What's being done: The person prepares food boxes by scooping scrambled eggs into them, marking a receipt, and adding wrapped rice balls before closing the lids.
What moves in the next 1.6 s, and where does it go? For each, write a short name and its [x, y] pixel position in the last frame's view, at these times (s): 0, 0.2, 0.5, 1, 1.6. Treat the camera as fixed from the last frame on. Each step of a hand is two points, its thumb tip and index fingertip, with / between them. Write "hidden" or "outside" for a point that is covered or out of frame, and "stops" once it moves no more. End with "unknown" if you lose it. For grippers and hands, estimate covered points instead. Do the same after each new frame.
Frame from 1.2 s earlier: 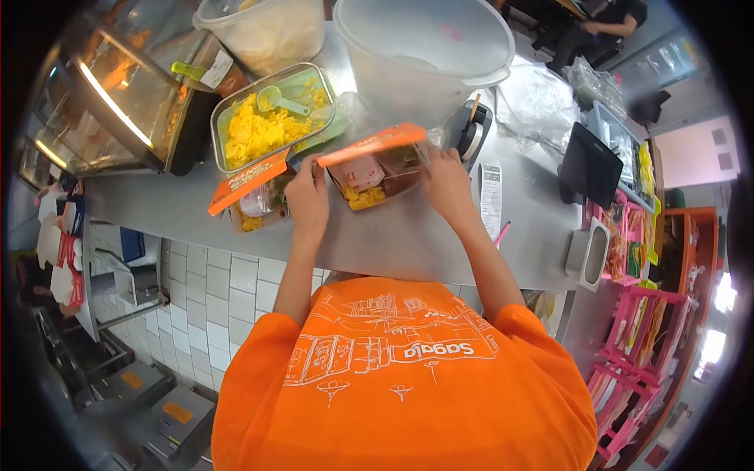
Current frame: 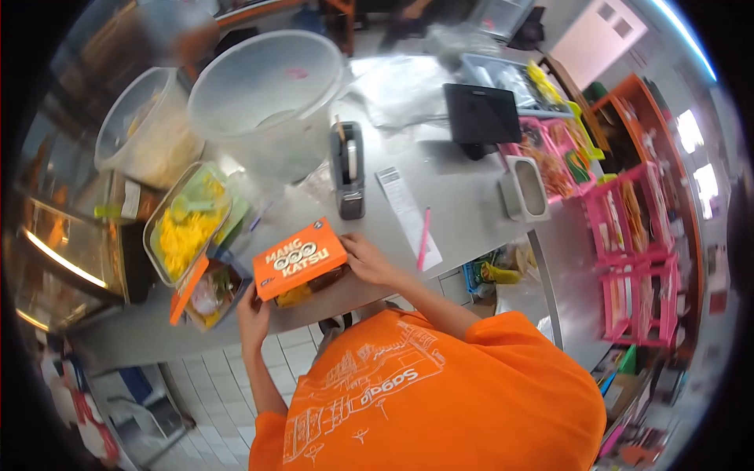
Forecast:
left hand: [268, 294]/[263, 278] [264, 290]/[258, 278] [297, 297]/[285, 259] [307, 308]/[305, 274] [316, 296]/[309, 275]
right hand: [348, 251]/[339, 235] [345, 249]/[343, 238] [333, 276]/[323, 243] [352, 256]/[350, 246] [361, 198]/[360, 198]

